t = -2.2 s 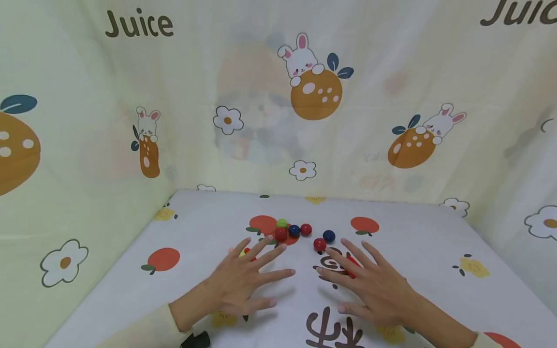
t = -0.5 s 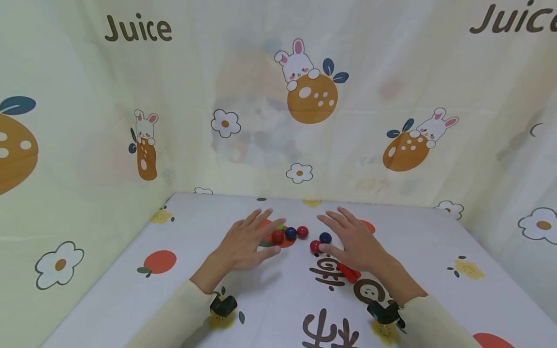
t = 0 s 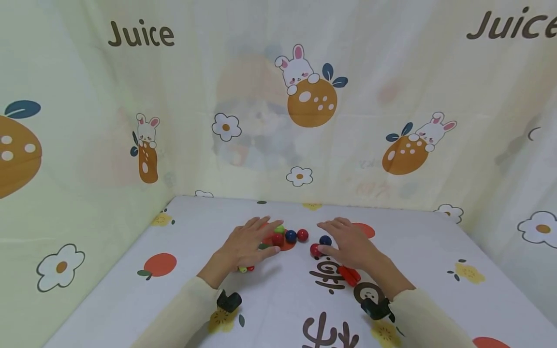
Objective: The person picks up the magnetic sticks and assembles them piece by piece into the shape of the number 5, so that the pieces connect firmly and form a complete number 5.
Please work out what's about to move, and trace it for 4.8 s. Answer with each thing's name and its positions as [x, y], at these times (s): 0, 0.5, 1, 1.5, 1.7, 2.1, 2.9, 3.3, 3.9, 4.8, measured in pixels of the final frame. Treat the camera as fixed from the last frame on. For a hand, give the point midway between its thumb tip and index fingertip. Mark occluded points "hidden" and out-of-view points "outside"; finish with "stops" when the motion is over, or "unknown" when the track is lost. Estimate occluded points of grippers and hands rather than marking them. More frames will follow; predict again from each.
red magnetic ball: [316, 250] [316, 250] [316, 250] [313, 250] [312, 250] [313, 250] [310, 255] [310, 259] [307, 266] [308, 269]
red magnetic stick: [251, 268] [251, 268] [251, 268] [251, 268] [251, 268] [246, 261] [248, 262] [251, 264] [265, 265] [280, 266]
left hand: [289, 234] [286, 238] [276, 246] [268, 256] [265, 260] [260, 262] [262, 264] [262, 266] [274, 265] [289, 268]
right hand: [326, 235] [321, 245] [320, 248] [318, 249] [318, 249] [317, 249] [315, 254] [314, 258] [312, 265] [314, 266]

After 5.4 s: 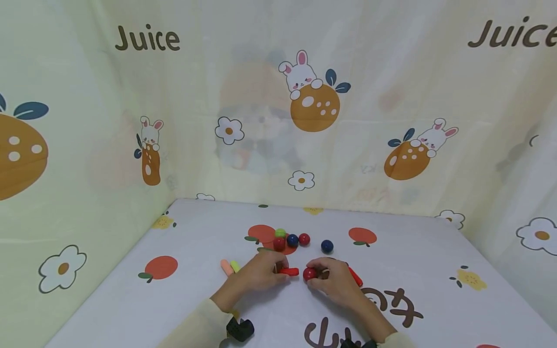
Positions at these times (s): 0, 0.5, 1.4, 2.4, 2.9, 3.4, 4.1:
left hand: [298, 272] [301, 273] [299, 271] [289, 263] [286, 251] [287, 241] [293, 243]

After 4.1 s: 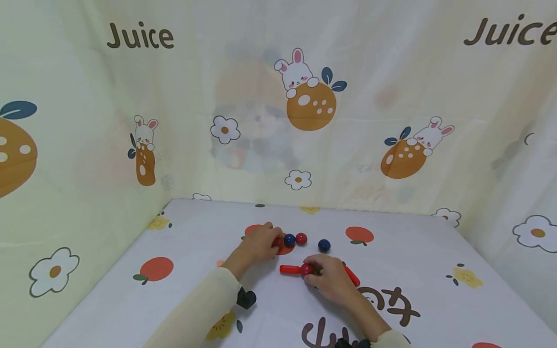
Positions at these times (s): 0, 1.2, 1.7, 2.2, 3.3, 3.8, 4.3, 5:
red magnetic ball: [278, 242] [270, 252] [271, 258] [275, 260] stops
left hand: [290, 242] [285, 253] [285, 258] [288, 259] [290, 262] [290, 263] [288, 262] [274, 259]

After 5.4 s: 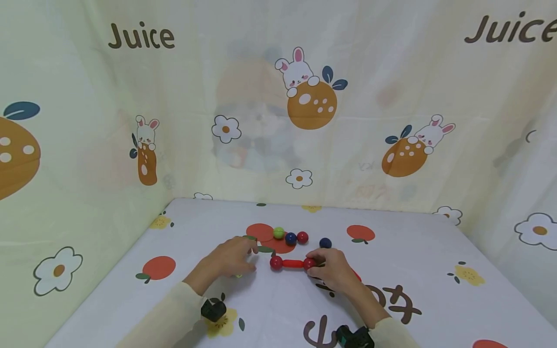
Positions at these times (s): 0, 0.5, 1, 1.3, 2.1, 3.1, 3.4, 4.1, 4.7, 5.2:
lime green magnetic stick: [238, 275] [238, 275] [238, 275] [236, 266] [251, 266] [272, 272] stops
left hand: [267, 258] [256, 260] [249, 265] [249, 267] [265, 264] [286, 270] stops

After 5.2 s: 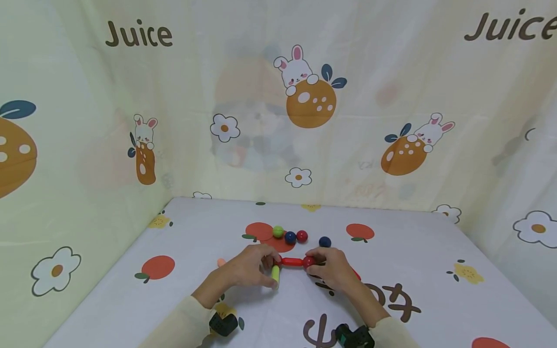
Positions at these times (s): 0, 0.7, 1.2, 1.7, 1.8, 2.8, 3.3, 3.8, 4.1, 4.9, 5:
lime green magnetic ball: [278, 232] [278, 232] [278, 232] [278, 232] [278, 232] [278, 232] [273, 237] [271, 239] [271, 241] [277, 256] [278, 260]
left hand: [289, 271] [285, 253] [285, 246] [286, 237] [286, 236] [290, 232] [286, 236] [285, 238] [285, 240] [292, 255] [293, 259]

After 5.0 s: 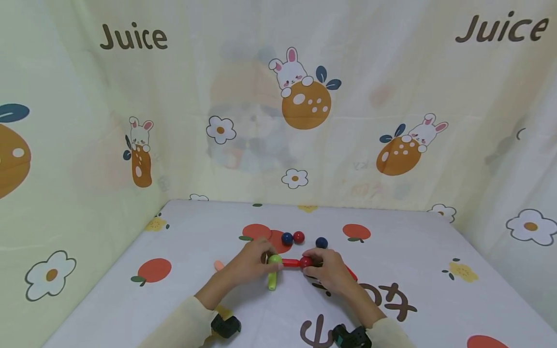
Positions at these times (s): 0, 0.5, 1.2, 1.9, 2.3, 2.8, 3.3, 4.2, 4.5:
lime green magnetic ball: [275, 261] [277, 275] [280, 291] [277, 290] stops
red magnetic stick: [352, 275] [352, 275] [352, 275] [352, 275] [352, 275] [352, 275] [349, 271] [343, 266] [338, 274]
left hand: [290, 260] [292, 274] [291, 287] [293, 288] [292, 285] [287, 260] [291, 263] [292, 273] [292, 272]
right hand: [310, 259] [310, 259] [310, 259] [310, 259] [310, 259] [310, 258] [321, 253] [342, 265] [344, 275]

